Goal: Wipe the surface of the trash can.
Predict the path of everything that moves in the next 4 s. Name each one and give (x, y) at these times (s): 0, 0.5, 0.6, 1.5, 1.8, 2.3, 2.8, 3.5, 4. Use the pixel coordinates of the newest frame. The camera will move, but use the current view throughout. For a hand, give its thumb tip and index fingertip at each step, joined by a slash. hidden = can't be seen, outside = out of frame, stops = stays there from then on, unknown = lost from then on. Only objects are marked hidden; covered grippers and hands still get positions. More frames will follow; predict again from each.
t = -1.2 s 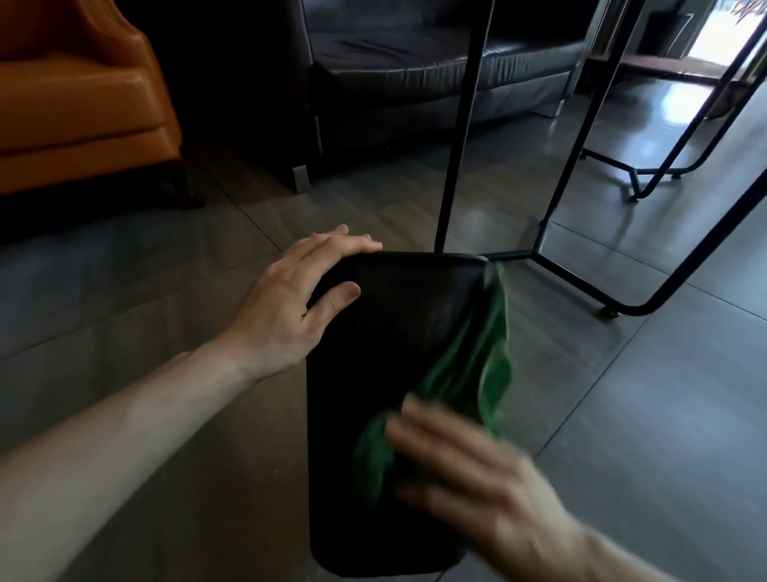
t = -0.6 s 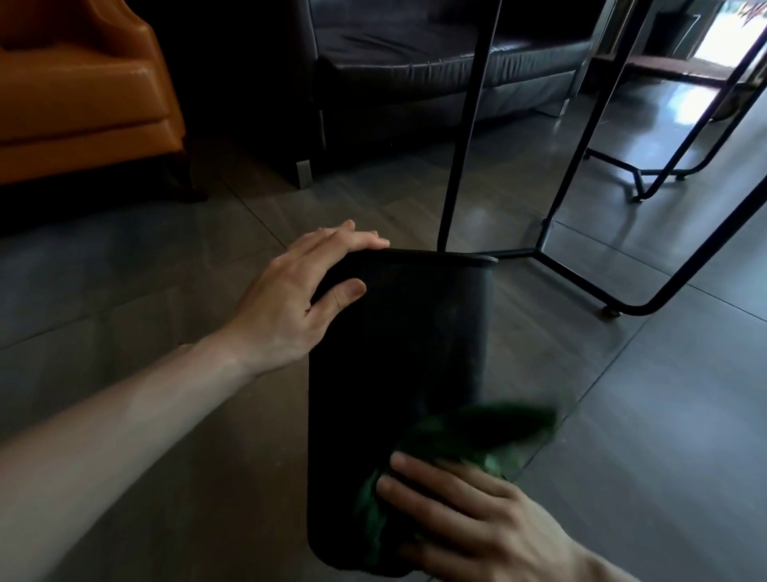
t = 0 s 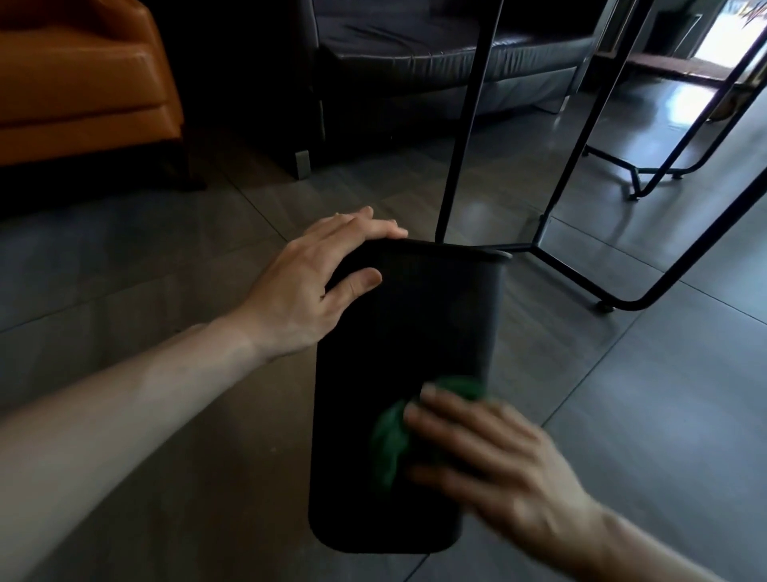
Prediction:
black trash can: (398, 394) (398, 400) (401, 398) (398, 406) (401, 405) (382, 397) (370, 390) (339, 382) (439, 325)
green cleaning cloth: (417, 426) (427, 413) (458, 305) (445, 440) (452, 313) (567, 418) (535, 354) (491, 389) (570, 374)
left hand: (380, 268)/(398, 231) (378, 272)/(396, 233) (377, 270)/(394, 229) (386, 281)/(404, 241) (382, 274)/(400, 233) (348, 273)/(365, 234) (330, 299)/(355, 269) (262, 252)/(271, 211) (366, 232)/(345, 222)
right hand: (437, 470)/(407, 463) (447, 431)/(420, 416) (472, 323)/(460, 302) (427, 529)/(400, 512) (461, 349)/(444, 320) (599, 391)/(579, 361) (530, 278)/(536, 301) (461, 317)/(464, 326) (561, 303)/(547, 306)

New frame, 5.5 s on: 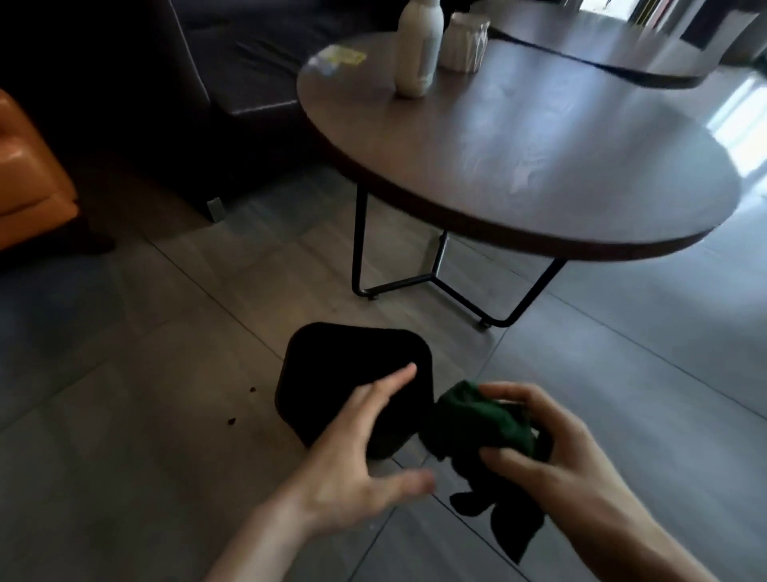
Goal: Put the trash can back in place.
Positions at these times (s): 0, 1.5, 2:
green cleaning cloth: (489, 450) (525, 105) (532, 124)
left hand: (440, 474)/(418, 365) (477, 14)/outside (465, 22)/outside
right hand: (485, 461)/(476, 405) (542, 134)/(522, 94) (515, 146)/(513, 116)

